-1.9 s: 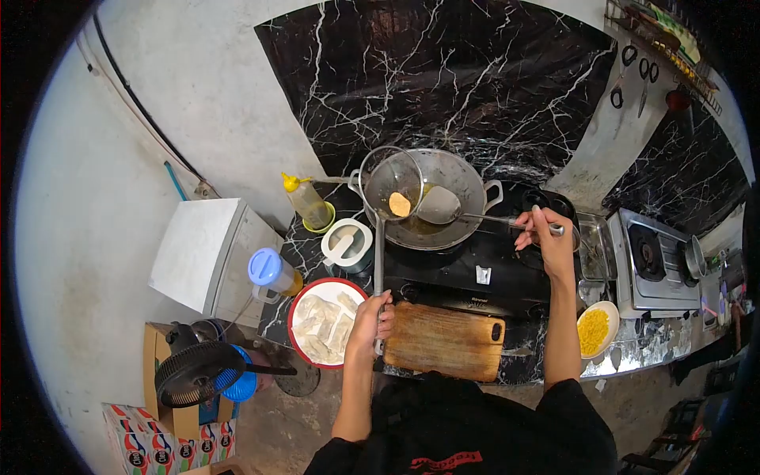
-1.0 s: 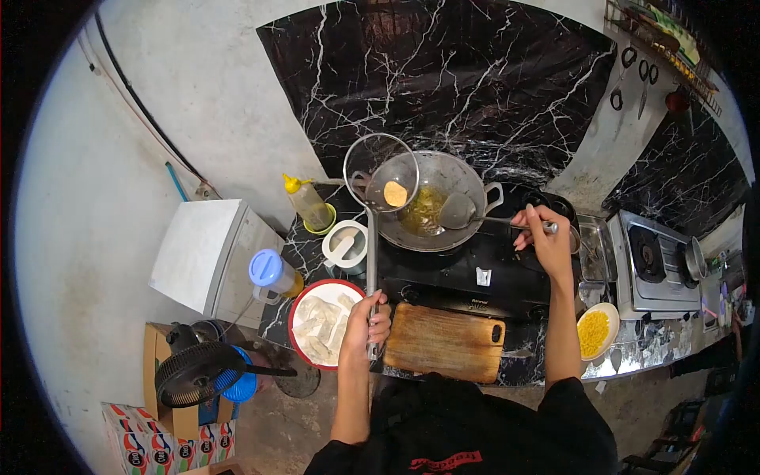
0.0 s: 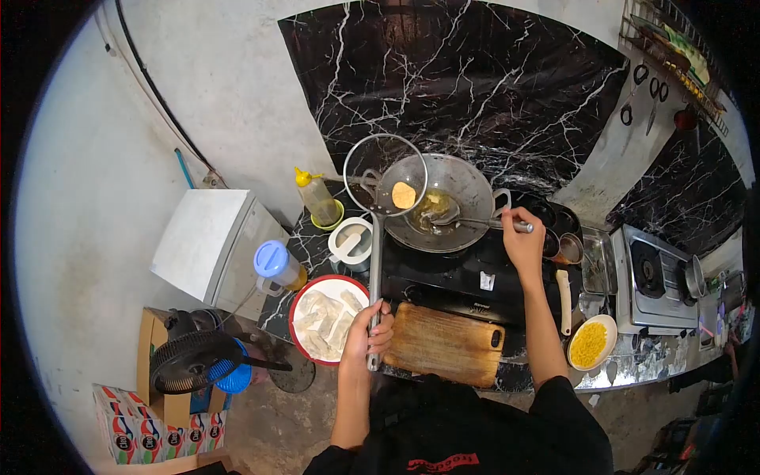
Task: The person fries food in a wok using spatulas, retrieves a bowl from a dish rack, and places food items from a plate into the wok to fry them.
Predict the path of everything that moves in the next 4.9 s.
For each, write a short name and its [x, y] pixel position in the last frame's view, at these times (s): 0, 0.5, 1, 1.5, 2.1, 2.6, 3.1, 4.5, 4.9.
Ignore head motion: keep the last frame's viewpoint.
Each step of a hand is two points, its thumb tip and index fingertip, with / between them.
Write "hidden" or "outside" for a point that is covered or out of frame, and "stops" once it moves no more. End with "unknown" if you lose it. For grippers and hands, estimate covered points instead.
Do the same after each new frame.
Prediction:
wire mesh strainer with metal handle: [382, 195] [381, 198] [380, 198] [379, 198] [382, 200] [403, 200] [401, 203] hidden [370, 213]
metal spatula: [475, 221] [478, 220] [478, 212] [481, 211] [484, 222] [497, 218] [493, 230] [471, 222] [472, 213]
round golden fried nugget: [404, 195] [401, 199] [400, 199] [399, 199] [403, 202] [424, 196] [419, 202] hidden [386, 209]
right hand: [511, 205]/[511, 211] [510, 213]/[501, 217] [510, 205]/[502, 211] [511, 211]/[503, 217] [516, 218]/[507, 224] [530, 221]/[520, 223] [521, 228]/[514, 233] [505, 208]/[494, 220] [498, 206]/[491, 217]

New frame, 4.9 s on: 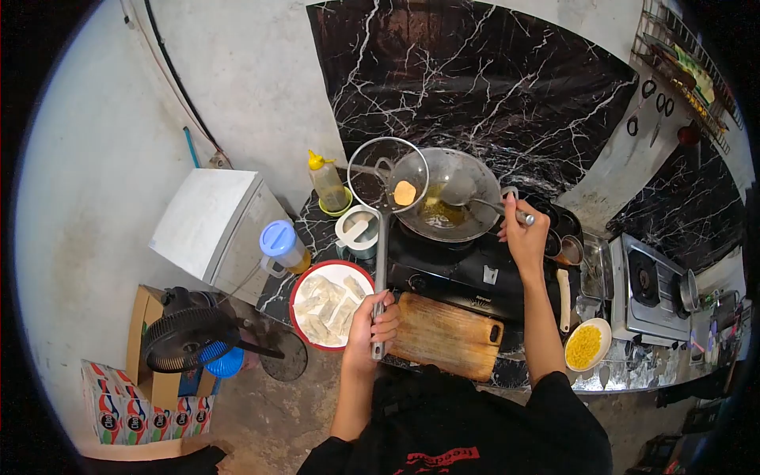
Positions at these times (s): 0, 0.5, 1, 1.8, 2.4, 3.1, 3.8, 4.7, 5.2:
wire mesh strainer with metal handle: [387, 195] [383, 192] [381, 192] [383, 193] [387, 193] [394, 195] [405, 200] [597, 314] [617, 296]
metal spatula: [484, 203] [478, 204] [473, 198] [487, 206] [464, 225] [458, 236] [462, 241] stops
round golden fried nugget: [404, 192] [400, 192] [399, 190] [401, 192] [404, 193] [410, 197] [425, 202] [607, 321] [624, 299]
left hand: [381, 293]/[385, 303] [381, 292]/[385, 302] [377, 294]/[382, 303] [380, 295]/[384, 305] [382, 293]/[385, 304] [385, 294]/[388, 306] [378, 308]/[379, 321] [507, 414]/[497, 433] [560, 388]/[553, 394]
right hand: [510, 198]/[502, 208] [507, 197]/[497, 209] [497, 191]/[489, 203] [510, 222]/[506, 218] [470, 262]/[468, 253] [459, 273]/[480, 281] [442, 298]/[445, 312] [541, 400]/[527, 401] [602, 348]/[594, 354]

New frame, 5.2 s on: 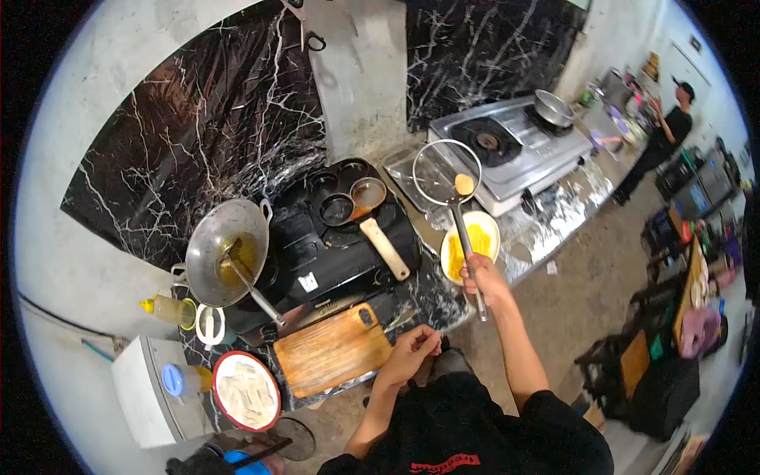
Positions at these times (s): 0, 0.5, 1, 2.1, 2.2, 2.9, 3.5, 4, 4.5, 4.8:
wire mesh strainer with metal handle: [451, 190] [426, 180] [427, 179] [422, 173] [422, 173] [422, 173] [422, 173] hidden hidden hidden
round golden fried nugget: [464, 184] [411, 176] [421, 173] [417, 169] [417, 169] [417, 169] [417, 169] hidden hidden hidden
left hand: [439, 336]/[440, 344] [461, 291]/[465, 298] [466, 289]/[470, 296] [495, 316]/[495, 314] [506, 328]/[502, 319] [596, 423]/[595, 405] [645, 430]/[648, 409] [682, 362]/[668, 363] [704, 294]/[696, 303] [701, 279]/[696, 296]
right hand: [470, 253]/[466, 265] [453, 221]/[456, 232] [446, 216]/[447, 226] [504, 289]/[496, 284] [521, 312]/[510, 300] [598, 432]/[593, 415] [641, 430]/[649, 410] [686, 376]/[686, 351] [705, 311]/[704, 308] [707, 278]/[703, 274]

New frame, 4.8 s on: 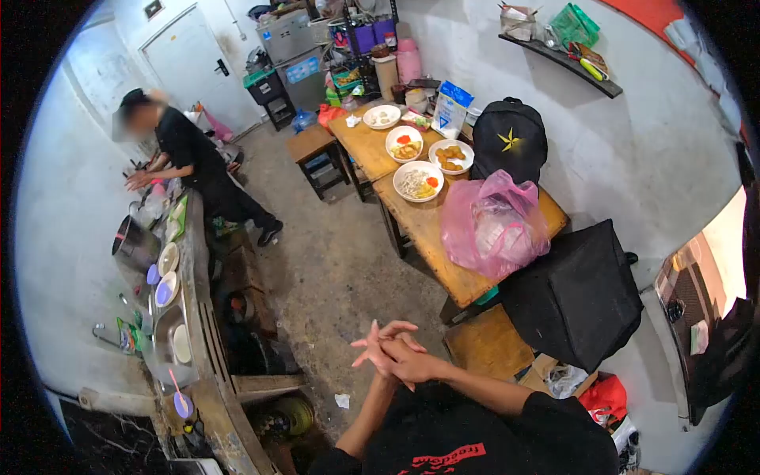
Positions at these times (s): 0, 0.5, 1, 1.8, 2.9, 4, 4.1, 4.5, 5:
shallow white bowl: hidden hidden hidden hidden [188, 99] [182, 109] [182, 110] [179, 113] [179, 101]
left hand: [372, 334]/[413, 325] [379, 175]/[404, 190] [338, 135]/[344, 144] [283, 99]/[285, 105] [211, 101]/[211, 102] [187, 113]/[182, 113] [186, 115]/[181, 114] [178, 120]/[174, 117] [174, 106]/[171, 106]
right hand: [370, 352]/[359, 338] [373, 185]/[363, 196] [315, 140]/[321, 130] [267, 98]/[269, 95] [226, 88]/[225, 90] [187, 117]/[188, 119] [187, 118]/[188, 119] [187, 117]/[189, 117] [190, 105]/[190, 110]

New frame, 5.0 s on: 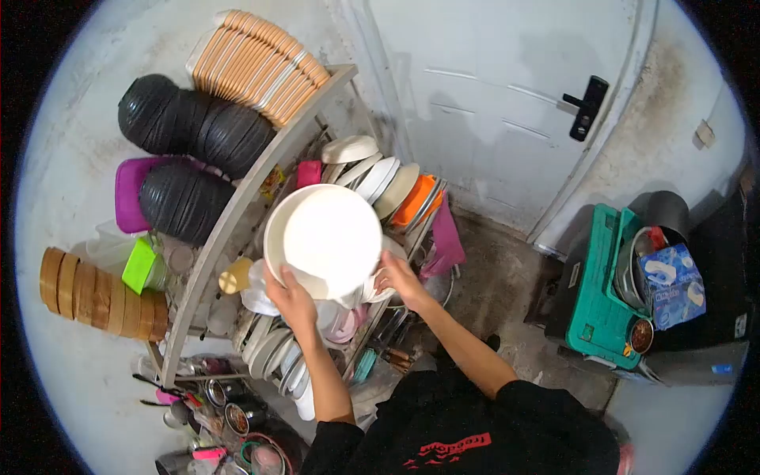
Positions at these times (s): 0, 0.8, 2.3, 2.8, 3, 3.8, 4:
shallow white bowl: [323, 241] outside hidden hidden hidden hidden hidden
left hand: [284, 268]/[271, 250] [583, 427]/[592, 413] outside unknown
right hand: [384, 255]/[374, 263] outside outside unknown

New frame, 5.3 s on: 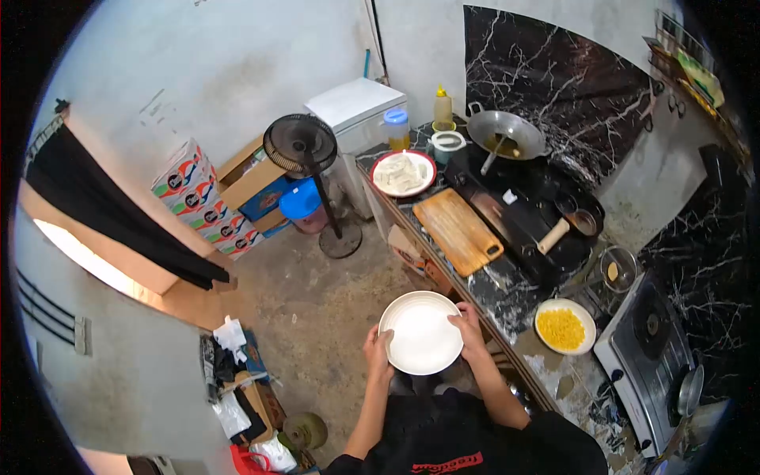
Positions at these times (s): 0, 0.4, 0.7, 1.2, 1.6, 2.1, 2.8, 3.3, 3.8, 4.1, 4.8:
metal spatula: [494, 153] [494, 153] [494, 153] [496, 151] [492, 137] [529, 137] [521, 136] [521, 148] [520, 148] [516, 138] [514, 133]
shallow white bowl: [422, 332] [426, 253] [444, 225] [438, 213] [436, 213] [436, 207] [438, 207] [439, 205] [441, 207] [439, 204] [438, 213]
left hand: [391, 332]/[386, 324] [403, 240]/[403, 236] [420, 219]/[426, 213] [417, 197]/[425, 199] [417, 197]/[426, 198] [417, 191]/[425, 194] [417, 193]/[426, 193] [417, 190]/[425, 191] [419, 192]/[427, 193] [418, 191]/[426, 191] [417, 198]/[425, 199]
right hand: [450, 317]/[453, 311] [454, 253]/[454, 252] [462, 233]/[470, 234] [479, 171]/[491, 162] [479, 141]/[482, 134] [533, 131]/[531, 138] [543, 132]/[533, 139] [551, 146]/[539, 151] [552, 149]/[538, 151] [545, 138]/[532, 142] [535, 132]/[525, 137]

